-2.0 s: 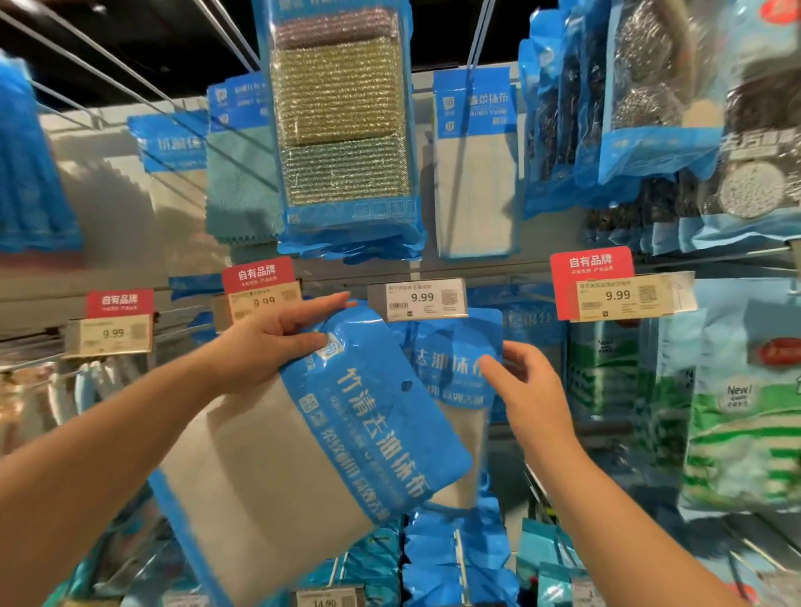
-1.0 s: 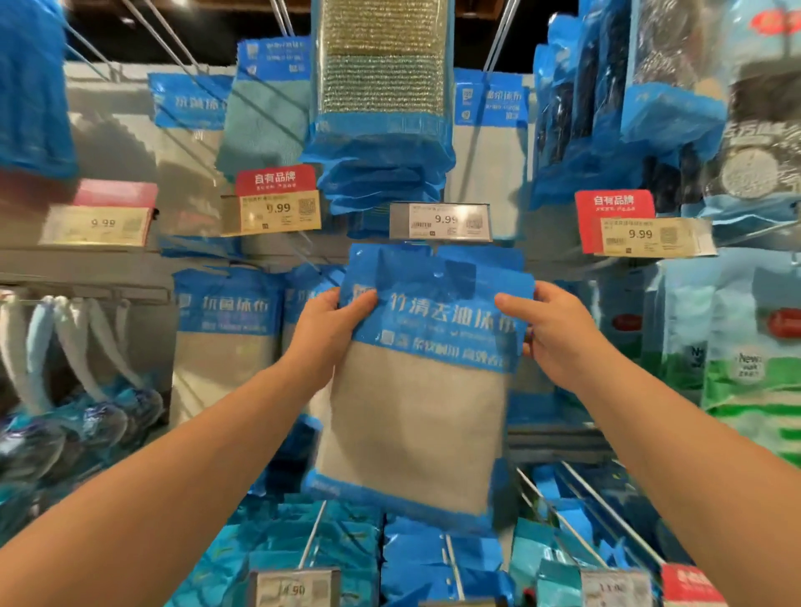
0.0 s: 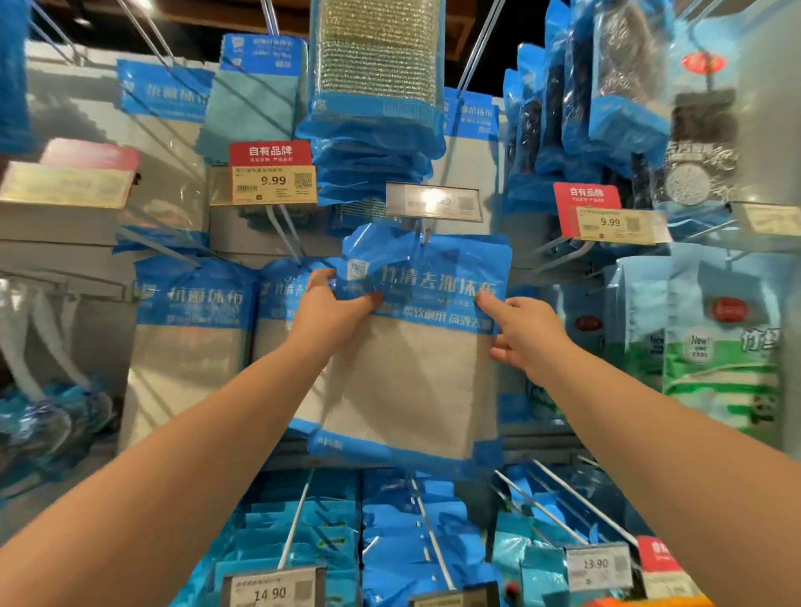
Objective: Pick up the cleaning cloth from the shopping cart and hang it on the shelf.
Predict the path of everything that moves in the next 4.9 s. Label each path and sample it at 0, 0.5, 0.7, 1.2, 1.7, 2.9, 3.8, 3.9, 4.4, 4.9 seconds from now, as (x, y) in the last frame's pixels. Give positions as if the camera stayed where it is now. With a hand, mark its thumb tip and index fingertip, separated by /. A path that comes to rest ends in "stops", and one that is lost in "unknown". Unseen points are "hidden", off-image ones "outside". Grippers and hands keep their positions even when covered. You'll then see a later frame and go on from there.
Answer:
wide white cloth pack with blue trim: (413, 353) (443, 361) stops
left hand: (381, 290)/(338, 272) (628, 404)/(607, 361) outside outside outside (766, 528)/(764, 529) (788, 547)/(794, 546) (799, 541)/(795, 545) outside outside
right hand: (473, 290)/(479, 310) (667, 404)/(694, 425) outside unknown

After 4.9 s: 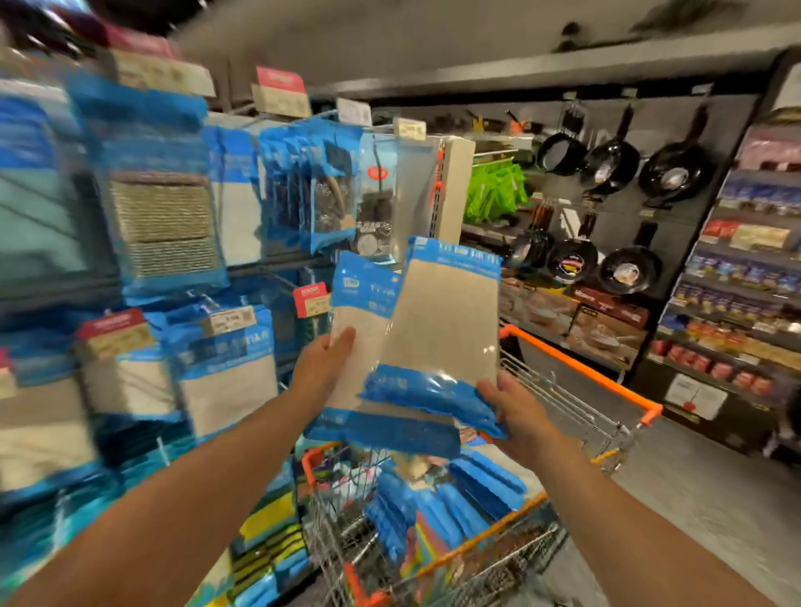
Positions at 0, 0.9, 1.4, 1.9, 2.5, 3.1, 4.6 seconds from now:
wide white cloth pack with blue trim: (357, 350) outside outside outside outside outside (123, 479)
long antibacterial white cloth pack: (441, 335) (100, 382) (23, 369) outside outside outside outside
left hand: (351, 326)/(355, 348) outside/(22, 423) outside outside outside outside (74, 416)/(68, 407)
right hand: (459, 382)/(463, 382) (140, 470)/(147, 427) (59, 189)/(40, 217) outside outside outside (179, 408)/(182, 400)

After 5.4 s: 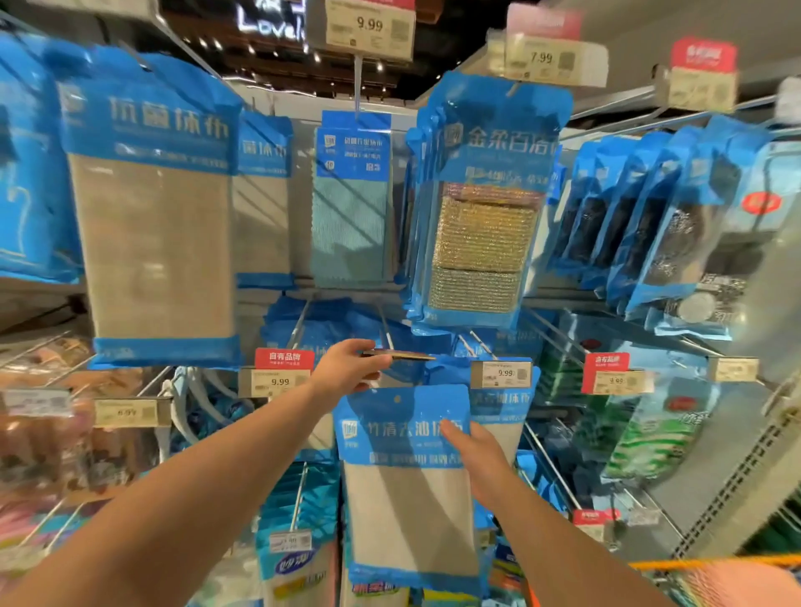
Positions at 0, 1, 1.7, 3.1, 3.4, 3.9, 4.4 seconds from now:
wide white cloth pack with blue trim: (408, 488) (398, 457) (374, 404) stops
teal and pink microfiber cloth bundle: (745, 588) (745, 588) (745, 588) outside outside outside (715, 594)
left hand: (390, 357)/(379, 347) (384, 344)/(383, 350) (447, 466)/(423, 441) (769, 567)/(749, 584) (793, 557)/(765, 576) outside/(788, 592) (723, 551)/(707, 536)
right hand: (439, 424)/(436, 420) (422, 378)/(429, 388) (496, 483)/(500, 483) outside outside outside outside

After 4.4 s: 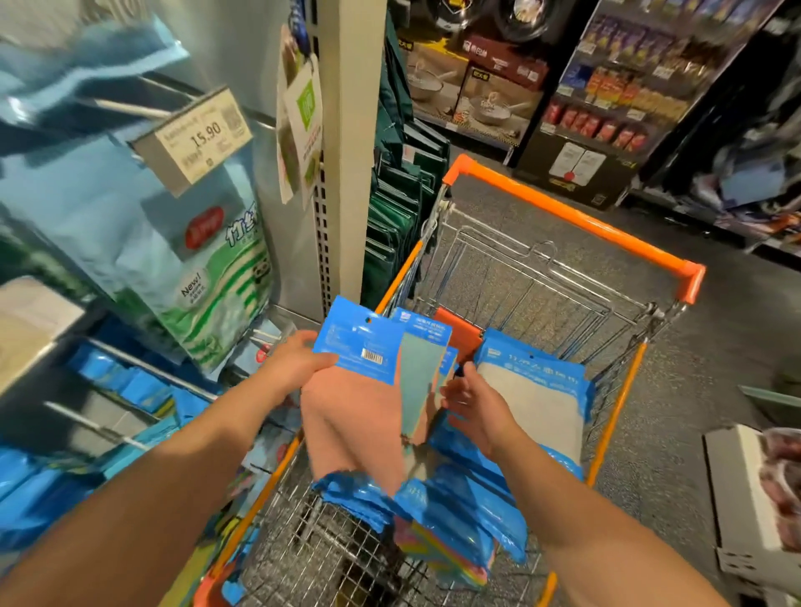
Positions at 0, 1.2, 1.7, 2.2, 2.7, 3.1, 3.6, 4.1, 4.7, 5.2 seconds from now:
teal and pink microfiber cloth bundle: (357, 400) (383, 402) outside hidden hidden hidden hidden hidden hidden hidden
teal microfiber cloth pack with blue header: (422, 369) (542, 377) outside hidden hidden hidden hidden hidden hidden outside
left hand: (344, 360)/(329, 344) (343, 368)/(304, 349) outside unknown
right hand: (461, 366)/(449, 391) (588, 358)/(592, 345) outside/(642, 428) unknown

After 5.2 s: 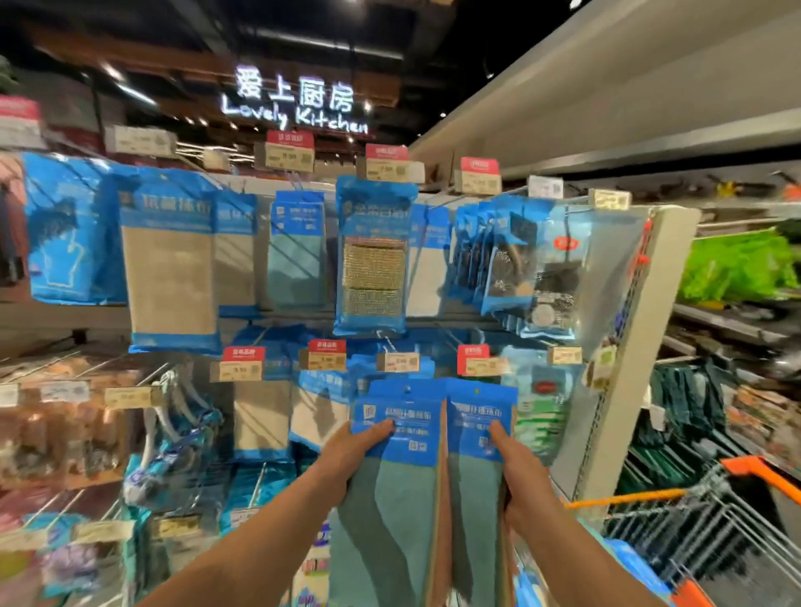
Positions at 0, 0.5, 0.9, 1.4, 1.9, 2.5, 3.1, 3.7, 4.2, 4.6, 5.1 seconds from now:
teal and pink microfiber cloth bundle: (390, 501) (434, 365) (299, 282) (245, 218) (247, 227) (251, 232) (252, 229) (228, 190) stops
teal microfiber cloth pack with blue header: (479, 494) (440, 377) (395, 343) (380, 328) (377, 327) (386, 330) (376, 329) (340, 321) (303, 297) (309, 270) (304, 261)
left hand: (401, 423)/(390, 428) (365, 317)/(360, 318) (295, 250)/(283, 249) (278, 200)/(271, 197) (280, 190)/(273, 193) (277, 206)/(267, 198) (279, 194)/(271, 194) (288, 242)/(298, 263) (276, 227)/(272, 219) (268, 149)/(254, 138) (263, 138)/(267, 138)
right hand: (487, 424)/(474, 433) (459, 307)/(445, 317) (409, 266)/(403, 282) (391, 263)/(385, 272) (382, 253)/(397, 270) (395, 267)/(393, 278) (385, 264)/(382, 274) (347, 265)/(345, 271) (303, 237)/(314, 247) (307, 221)/(316, 212) (304, 201)/(315, 200)

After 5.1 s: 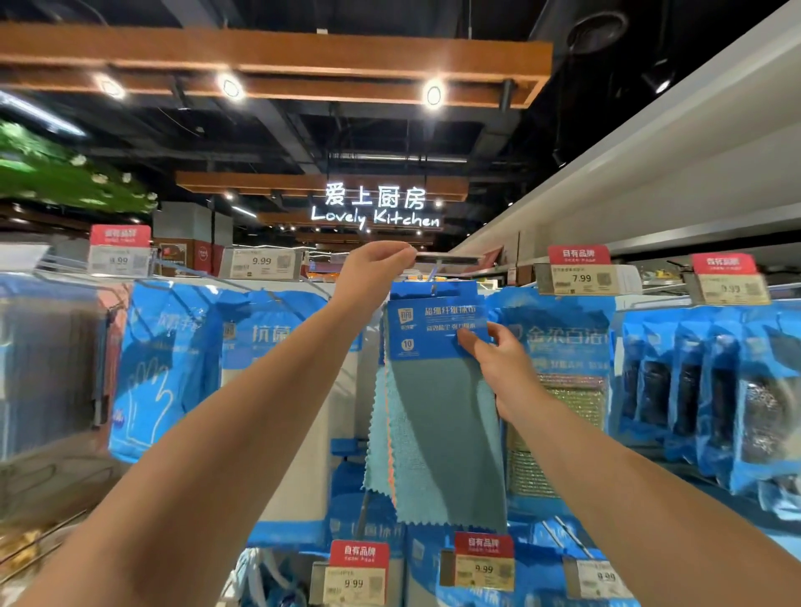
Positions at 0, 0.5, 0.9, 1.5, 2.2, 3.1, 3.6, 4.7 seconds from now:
teal microfiber cloth pack with blue header: (441, 400) (415, 386) (415, 386) hidden hidden hidden hidden hidden
left hand: (415, 248)/(419, 247) (445, 399)/(422, 361) outside outside outside outside outside outside
right hand: (459, 326)/(470, 323) (466, 399)/(479, 395) outside unknown

